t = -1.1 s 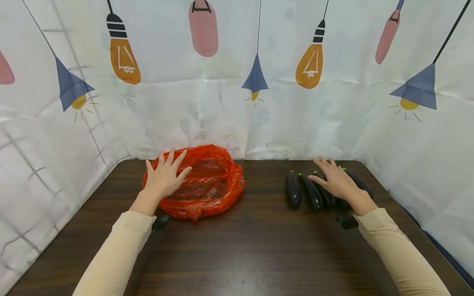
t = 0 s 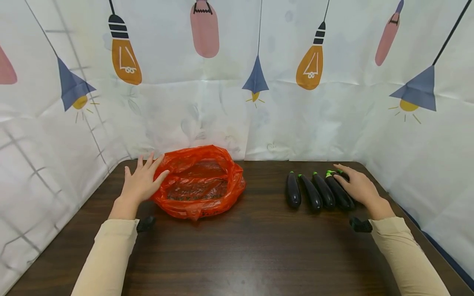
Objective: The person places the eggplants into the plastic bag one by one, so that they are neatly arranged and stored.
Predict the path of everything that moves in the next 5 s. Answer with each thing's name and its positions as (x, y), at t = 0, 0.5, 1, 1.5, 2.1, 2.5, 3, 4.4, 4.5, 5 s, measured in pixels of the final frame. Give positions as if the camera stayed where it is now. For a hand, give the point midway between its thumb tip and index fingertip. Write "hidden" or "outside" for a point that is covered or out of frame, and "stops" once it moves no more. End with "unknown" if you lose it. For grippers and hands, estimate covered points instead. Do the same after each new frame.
dark purple eggplant with green stem: (357, 183) (357, 183) (357, 183) (356, 182) (356, 182) (359, 179) (354, 173) (317, 164) (313, 164) (299, 166)
right hand: (329, 172) (340, 173) (351, 176) (355, 181) (356, 179) (358, 176) (353, 170) (314, 163) (312, 163) (297, 165)

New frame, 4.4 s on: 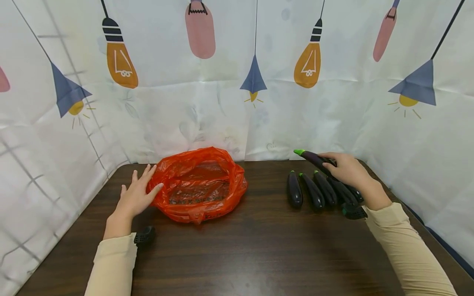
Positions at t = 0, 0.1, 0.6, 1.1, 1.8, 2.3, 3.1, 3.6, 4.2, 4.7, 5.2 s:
dark purple eggplant with green stem: (319, 163) (316, 163) (302, 166) (285, 167) (255, 171) (234, 177) (199, 186) (196, 191) (197, 200) stops
right hand: (316, 161) (313, 161) (298, 164) (283, 166) (251, 172) (232, 177) (197, 187) (191, 191) (191, 201) stops

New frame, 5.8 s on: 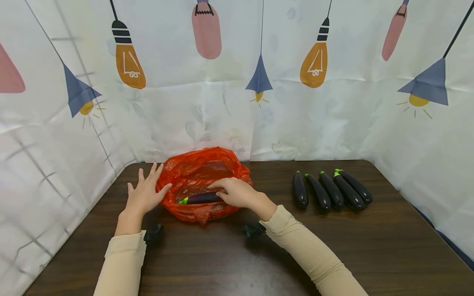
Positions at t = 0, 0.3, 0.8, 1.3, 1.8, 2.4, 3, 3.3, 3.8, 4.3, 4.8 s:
right hand: (203, 192) (211, 194) (226, 197) (253, 197) (278, 186) (308, 176) (326, 173) (334, 172) (342, 175) (348, 177) (349, 179)

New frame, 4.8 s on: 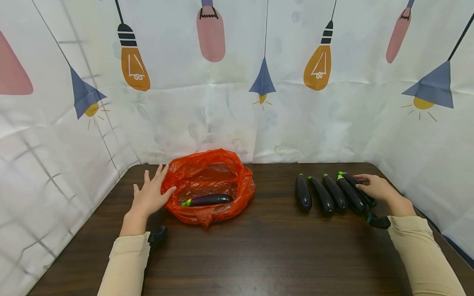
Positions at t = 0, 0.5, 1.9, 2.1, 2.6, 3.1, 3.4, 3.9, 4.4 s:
dark purple eggplant with green stem: (360, 188) (360, 188) (362, 180) (361, 179) (352, 175) (340, 174) (332, 176) (318, 177) (306, 180)
right hand: (353, 183) (354, 183) (356, 175) (354, 174) (344, 170) (335, 171) (327, 174) (313, 176) (300, 179)

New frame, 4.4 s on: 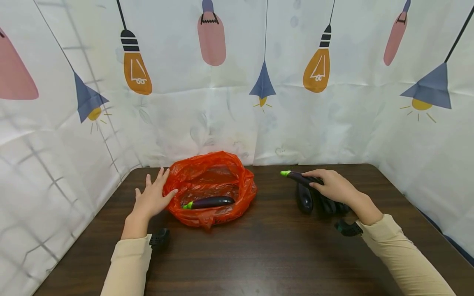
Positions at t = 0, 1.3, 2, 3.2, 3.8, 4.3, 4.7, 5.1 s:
dark purple eggplant with green stem: (307, 181) (272, 186) (248, 185) (214, 182) (210, 185) (209, 190) (210, 193) (210, 194)
right hand: (301, 181) (266, 186) (243, 185) (207, 182) (203, 185) (201, 189) stops

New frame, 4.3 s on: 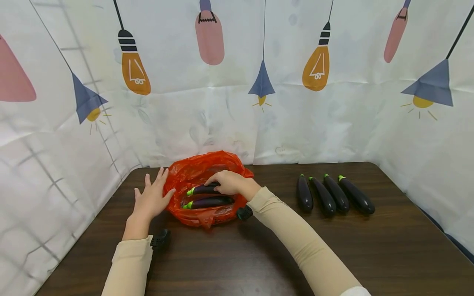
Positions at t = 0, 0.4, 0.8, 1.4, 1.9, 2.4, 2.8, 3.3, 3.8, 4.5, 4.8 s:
right hand: (201, 189) (200, 192) (200, 193) (199, 194) (200, 193) (201, 190) (205, 187) (221, 183) (246, 179) (275, 174) (287, 176)

